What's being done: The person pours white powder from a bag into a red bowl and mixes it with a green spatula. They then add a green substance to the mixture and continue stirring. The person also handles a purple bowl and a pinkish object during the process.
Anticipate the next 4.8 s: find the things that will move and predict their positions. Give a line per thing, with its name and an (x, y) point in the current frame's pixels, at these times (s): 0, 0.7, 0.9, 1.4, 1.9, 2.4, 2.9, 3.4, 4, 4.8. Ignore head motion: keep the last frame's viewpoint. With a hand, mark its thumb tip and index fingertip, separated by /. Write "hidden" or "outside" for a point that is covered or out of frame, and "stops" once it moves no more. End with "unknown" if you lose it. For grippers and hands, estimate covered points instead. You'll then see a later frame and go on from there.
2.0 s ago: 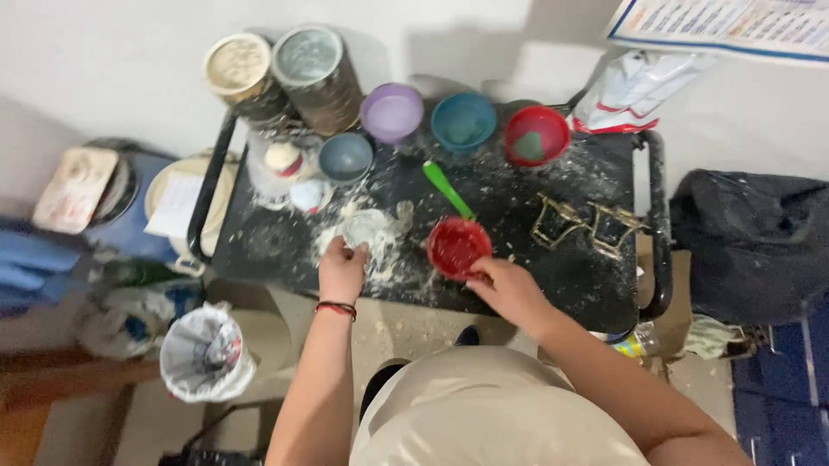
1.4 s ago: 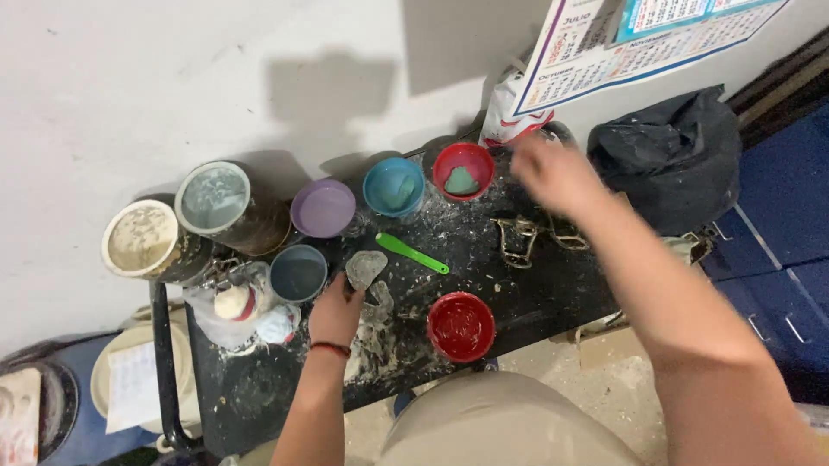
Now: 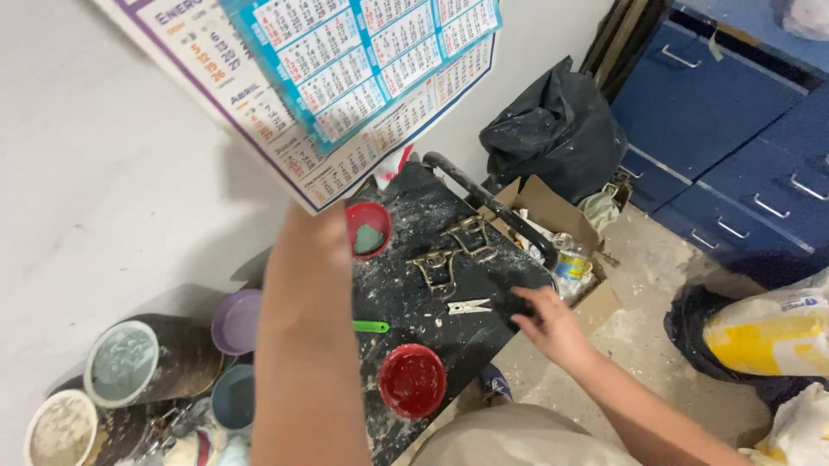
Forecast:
white and red powder bag: (392, 166) (212, 410) (313, 442) (439, 400) (478, 351) (482, 332) (492, 306) (485, 330) (466, 343) (468, 348)
left hand: (295, 80)/(290, 105) (134, 387)/(115, 424) outside outside (435, 449)/(421, 406) (447, 437)/(415, 426) (429, 406)/(426, 352) (420, 421)/(374, 364) (429, 419)/(383, 364) (427, 417)/(384, 362)
right hand: (512, 321)/(514, 291) outside/(301, 455) outside/(325, 422) (485, 417)/(451, 402) (518, 384)/(494, 369) (536, 356)/(520, 354) (531, 362)/(517, 344) (508, 373)/(524, 329) stops

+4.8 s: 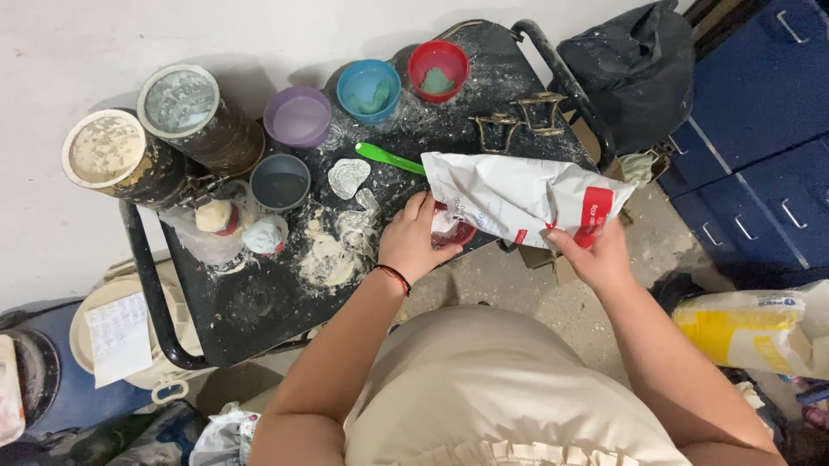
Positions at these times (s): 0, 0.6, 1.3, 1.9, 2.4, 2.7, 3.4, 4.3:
white and red powder bag: (521, 199) (516, 205) (517, 203) (518, 206) (513, 202) (516, 201) (520, 201) (537, 179)
right hand: (548, 227)/(586, 194) (543, 234)/(578, 205) (544, 236)/(571, 208) (543, 235)/(570, 211) (538, 240)/(562, 215) (540, 235)/(564, 206) (547, 235)/(566, 214) (545, 224)/(571, 203)

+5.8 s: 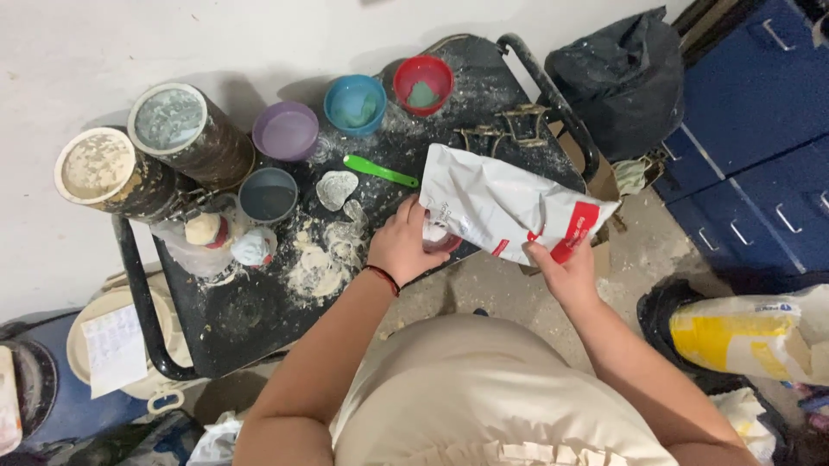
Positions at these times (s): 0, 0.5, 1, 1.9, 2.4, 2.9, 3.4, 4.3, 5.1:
white and red powder bag: (508, 203) (526, 183) (522, 190) (510, 198) (512, 198) (516, 198) (533, 199) outside (454, 18)
left hand: (447, 256)/(422, 200) (448, 256)/(425, 196) (446, 256)/(427, 199) (447, 256)/(421, 204) (447, 257)/(423, 200) (447, 256)/(425, 194) (462, 234)/(429, 162) outside (428, 110)/(422, 63)
right hand: (531, 245)/(560, 215) (537, 228)/(563, 205) (547, 234)/(550, 235) (528, 241)/(559, 211) (534, 243)/(561, 215) (533, 242)/(558, 217) (564, 231)/(531, 245) (652, 112)/(630, 117) (486, 223)/(478, 217)

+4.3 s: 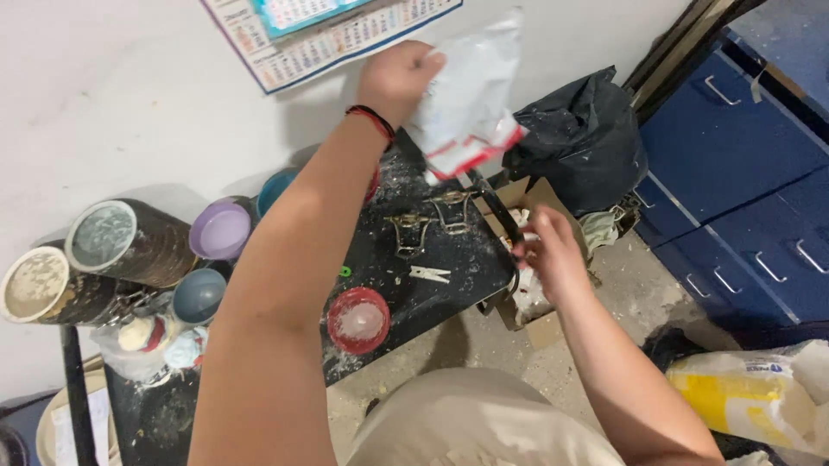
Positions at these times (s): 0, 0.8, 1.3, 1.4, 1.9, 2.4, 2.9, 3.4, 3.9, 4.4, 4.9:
red mixing bowl: (359, 320) (359, 320) (286, 349) (252, 359) (179, 390) (231, 342) (298, 331) (311, 332) (295, 342) (276, 352) (223, 388)
white and red powder bag: (466, 101) (371, 119) stops
purple bowl: (220, 230) (220, 230) (220, 230) (220, 230) (225, 227) (251, 291) (314, 311) (318, 313) (310, 316) (295, 315) (222, 241)
left hand: (435, 54)/(416, 78) (333, 214)/(318, 176) (260, 363)/(272, 341) (222, 376)/(242, 354) (141, 414)/(175, 384) (195, 368)/(223, 342) (269, 350)/(286, 322) (283, 351)/(299, 323) (262, 362)/(287, 330) (243, 370)/(271, 338) (190, 403)/(216, 369)
right hand: (539, 212)/(532, 209) (408, 313)/(406, 303) (304, 333)/(302, 328) (265, 301)/(277, 296) (240, 253)/(246, 242) (279, 329)/(286, 306) (338, 348)/(351, 331) (342, 351)/(356, 336) (333, 354)/(350, 345) (323, 353)/(338, 341) (239, 273)/(250, 261)

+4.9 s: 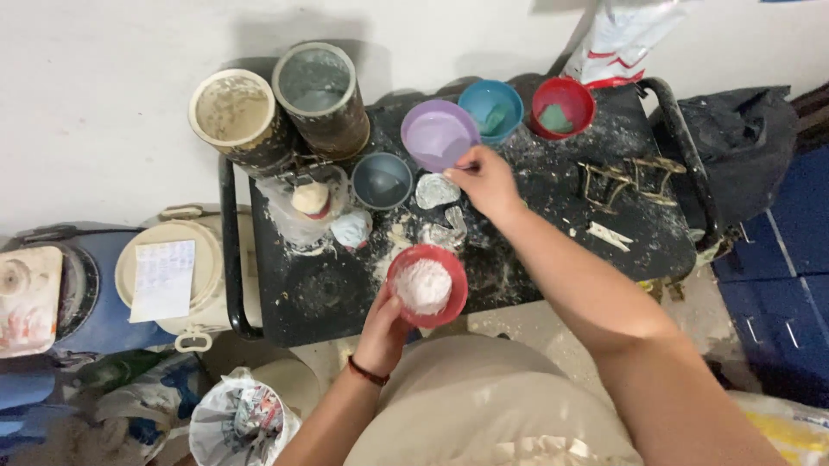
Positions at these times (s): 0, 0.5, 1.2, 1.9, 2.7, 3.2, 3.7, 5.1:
red mixing bowl: (426, 286) (397, 298) (475, 266) (522, 265) stops
green spatula: hidden hidden (518, 250) (536, 274) (536, 256) (539, 274) (533, 275) (550, 277)
purple bowl: (439, 136) (421, 119) stops
left hand: (400, 290)/(403, 264) (365, 308)/(387, 274) (450, 258)/(467, 231) (500, 242)/(521, 232) (492, 242)/(520, 241) (486, 234)/(511, 236) (508, 237)/(527, 244) (496, 237)/(514, 231)
right hand: (447, 175)/(461, 166) (437, 157)/(442, 138) (552, 246)/(528, 236) (564, 270)/(567, 285) (566, 251)/(564, 262) (575, 272)/(571, 281) (559, 258)/(557, 266) (568, 278)/(584, 284)

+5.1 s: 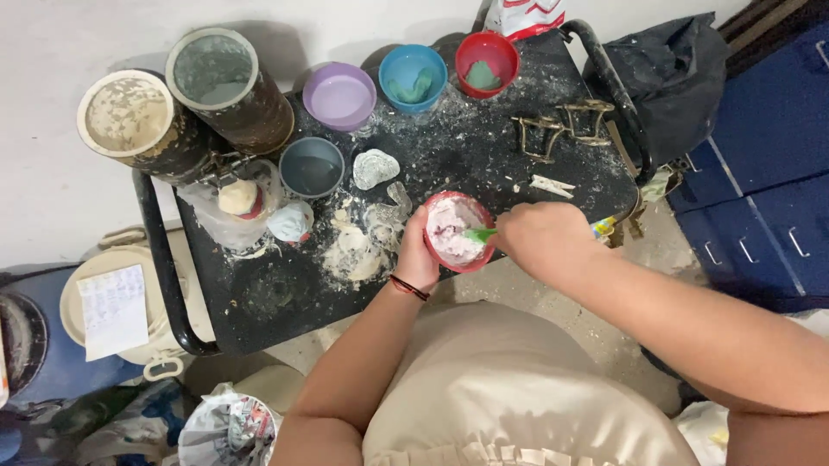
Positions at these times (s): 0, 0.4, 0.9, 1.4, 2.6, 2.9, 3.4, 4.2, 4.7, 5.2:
red mixing bowl: (457, 232) (459, 228) (459, 224) (483, 233) (463, 210) (469, 212) (471, 215) (494, 219) (474, 196) (477, 198)
green spatula: (479, 234) (489, 228) (491, 227) (503, 208) (475, 232) (500, 204) (494, 195) (513, 186) (475, 231) (477, 238)
left hand: (429, 206)/(449, 197) (438, 213)/(440, 195) (441, 208)/(444, 192) (477, 224)/(480, 193) (442, 193)/(441, 178) (446, 187)/(451, 174) (461, 210)/(462, 176) (493, 204)/(476, 184) (451, 199)/(438, 172) (471, 183)/(452, 161)
right hand: (502, 233)/(518, 236) (496, 234)/(528, 246) (500, 230)/(526, 237) (524, 210)/(533, 198) (494, 261)/(487, 239) (525, 218)/(505, 198) (518, 206)/(521, 195) (543, 177)/(529, 170) (489, 240)/(480, 255) (484, 262)/(481, 235)

